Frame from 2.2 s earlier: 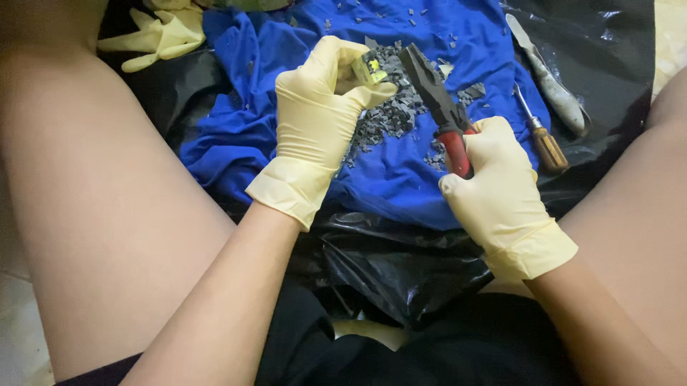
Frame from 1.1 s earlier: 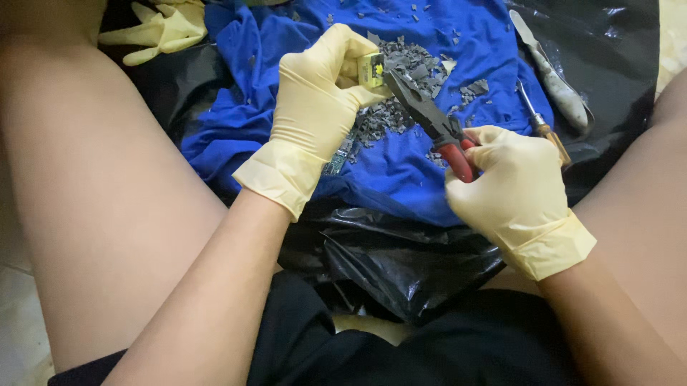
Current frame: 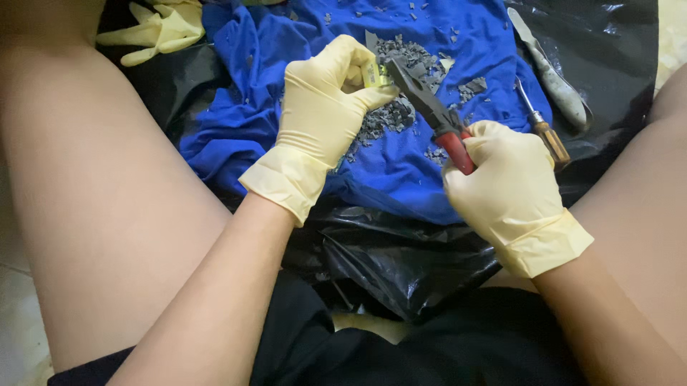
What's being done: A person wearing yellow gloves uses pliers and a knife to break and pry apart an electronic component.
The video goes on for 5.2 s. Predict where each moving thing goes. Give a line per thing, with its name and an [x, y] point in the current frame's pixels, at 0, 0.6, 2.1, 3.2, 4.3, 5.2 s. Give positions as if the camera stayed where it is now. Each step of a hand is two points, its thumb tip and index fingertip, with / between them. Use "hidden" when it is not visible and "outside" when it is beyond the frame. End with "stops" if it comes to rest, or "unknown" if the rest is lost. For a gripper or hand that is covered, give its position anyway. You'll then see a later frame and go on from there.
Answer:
red-handled pliers: [442, 122] [466, 110] [448, 163] stops
small black and yellow transformer core: [376, 73] [358, 35] [400, 73] [414, 101] [421, 110] [423, 81]
left hand: [398, 98]/[371, 79] [337, 20]/[393, 48] [401, 47]/[414, 95] [415, 76]/[412, 113] [423, 95]/[416, 142] [409, 64]/[442, 98]
right hand: [457, 165]/[469, 185] [471, 173]/[447, 172] [459, 110]/[453, 120] [435, 119]/[433, 118] [443, 120]/[436, 125] [491, 69]/[450, 76]

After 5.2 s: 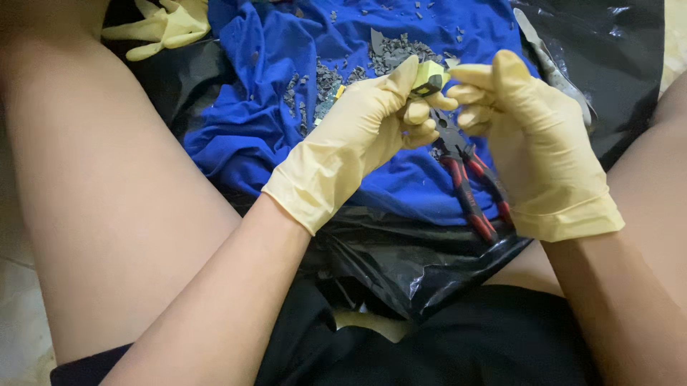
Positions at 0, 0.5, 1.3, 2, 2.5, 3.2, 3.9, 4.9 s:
small black and yellow transformer core: [429, 78] [445, 104] [447, 104] [449, 104] [447, 103] [440, 99] [442, 75] [457, 76]
yellow tape strip: hidden hidden hidden hidden [463, 101] [456, 97] [480, 73] [481, 77]
left hand: [416, 61]/[449, 96] [431, 113]/[436, 106] [458, 71]/[463, 111] [451, 78]/[444, 122] [445, 72]/[459, 110] [433, 83]/[440, 111] [422, 53]/[454, 81] [447, 81]/[455, 86]
right hand: [500, 67]/[457, 74] [460, 91]/[459, 112] [459, 91]/[458, 104] [465, 93]/[459, 114] [482, 90]/[471, 112] [475, 86]/[461, 112] [515, 68]/[498, 90] [513, 84]/[509, 88]

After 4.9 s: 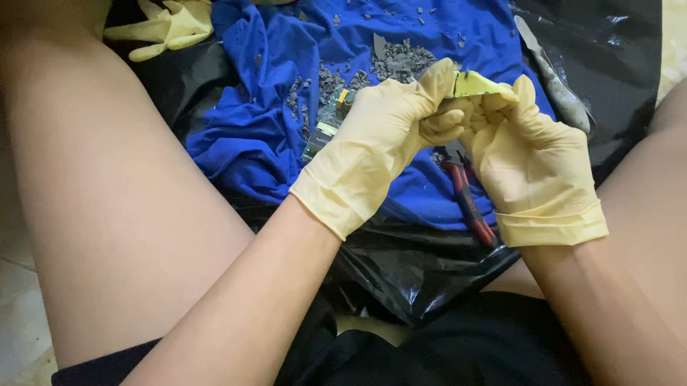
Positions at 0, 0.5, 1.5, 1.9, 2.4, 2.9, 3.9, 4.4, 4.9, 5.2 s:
small black and yellow transformer core: [462, 84] [432, 70] [446, 98] [452, 108] [457, 107] [458, 106] [449, 88] [475, 71] [452, 84] [452, 94]
yellow tape strip: [485, 86] [457, 69] [492, 100] [490, 96] [496, 100] [498, 101] [511, 85] [527, 71] [516, 81] [524, 111]
small copper coil: hidden hidden hidden hidden hidden [460, 106] [477, 89] [504, 70] hidden hidden
left hand: [452, 88]/[459, 94] [425, 55]/[422, 83] [459, 93]/[456, 119] [462, 91]/[465, 100] [459, 107]/[462, 99] [454, 94]/[466, 98] [474, 105]/[475, 80] [523, 103]/[476, 16] [488, 99]/[469, 73] [485, 95]/[468, 82]
right hand: [517, 94]/[513, 97] [537, 75]/[474, 91] [456, 104]/[461, 119] [470, 103]/[472, 119] [478, 108]/[478, 128] [486, 101]/[480, 114] [511, 85]/[497, 96] [554, 67]/[494, 55] [552, 91]/[461, 84] [483, 106]/[472, 101]

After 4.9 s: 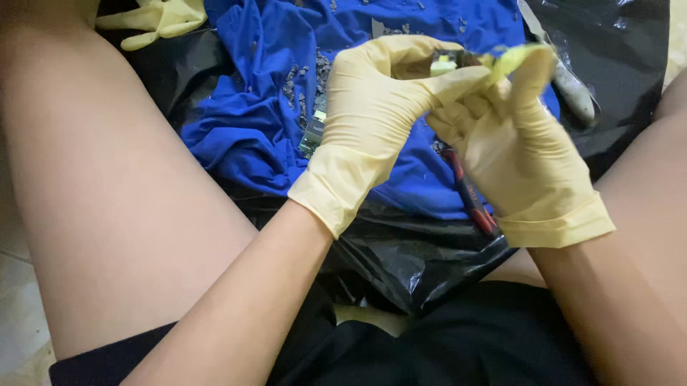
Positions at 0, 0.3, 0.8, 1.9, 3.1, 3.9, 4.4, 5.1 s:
small black and yellow transformer core: [445, 63] [445, 75] [445, 93] hidden [403, 161] stops
yellow tape strip: [513, 59] [522, 93] [520, 94] [549, 75] [517, 81] [442, 125] [441, 104] [440, 70]
small copper coil: hidden hidden hidden hidden [462, 97] [440, 122] [436, 104] [430, 75]
left hand: [484, 80]/[464, 54] [481, 76]/[465, 63] [491, 87]/[423, 135] [421, 154]/[392, 156] [460, 89]/[459, 101] [423, 109]/[408, 125] [437, 118]/[418, 133] [420, 67]/[414, 93]
right hand: [550, 67]/[457, 65] [480, 89]/[469, 84] [468, 95]/[469, 105] [512, 76]/[504, 59] [477, 84]/[459, 89] [485, 75]/[475, 70] [443, 117]/[450, 118] [525, 58]/[501, 84]

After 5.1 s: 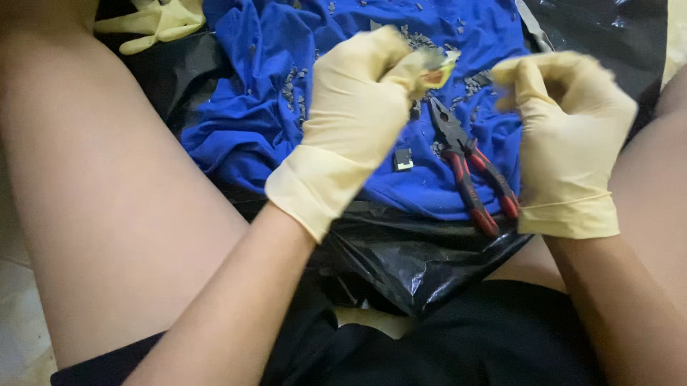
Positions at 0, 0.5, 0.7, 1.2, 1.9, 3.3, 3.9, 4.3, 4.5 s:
yellow tape strip: [442, 71] [469, 40] [468, 41] [449, 71] [442, 81] [459, 120] [449, 105] [416, 104] [343, 95]
small copper coil: [433, 76] hidden hidden hidden hidden [447, 84] [427, 71] [414, 63] [407, 4]
left hand: [423, 68]/[417, 94] [446, 89]/[450, 97] [452, 77]/[448, 91] [444, 105]/[421, 118] [442, 90]/[436, 112] [464, 95]/[429, 106] [453, 85]/[417, 95] [404, 84]/[382, 92] [335, 82]/[320, 90]
right hand: [526, 59]/[502, 85] [474, 87]/[451, 123] [466, 89]/[452, 125] [453, 111]/[459, 148] [468, 118]/[456, 134] [488, 84]/[467, 98] [461, 71]/[462, 88] [421, 55]/[430, 65] [411, 2]/[416, 13]

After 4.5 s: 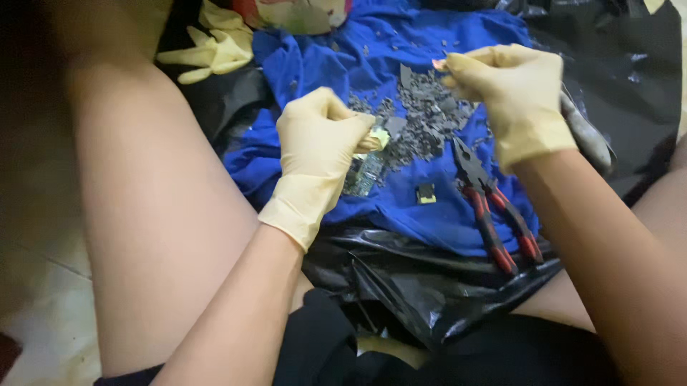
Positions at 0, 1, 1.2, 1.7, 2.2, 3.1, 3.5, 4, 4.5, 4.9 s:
yellow tape strip: [378, 138] [370, 136] [371, 136] [370, 137] [368, 135] [412, 121] [452, 143] [456, 160] [467, 148] [459, 150]
small copper coil: [439, 64] [333, 49] [333, 49] hidden hidden hidden hidden hidden hidden hidden
left hand: [371, 126]/[358, 133] [352, 138]/[344, 147] [351, 134]/[343, 145] [351, 136]/[340, 149] [346, 133]/[336, 146] [397, 114]/[378, 129] [437, 133]/[414, 142] [452, 145]/[431, 152] [454, 137]/[445, 143] [402, 100]/[415, 97]
right hand: [444, 64]/[448, 74] [358, 21]/[357, 9] [340, 61]/[333, 37] [344, 50]/[344, 46] [409, 33]/outside [461, 97]/[496, 53] [497, 144]/[438, 169] [456, 176]/[458, 173] [472, 161]/[478, 150] [469, 171]/[476, 161]

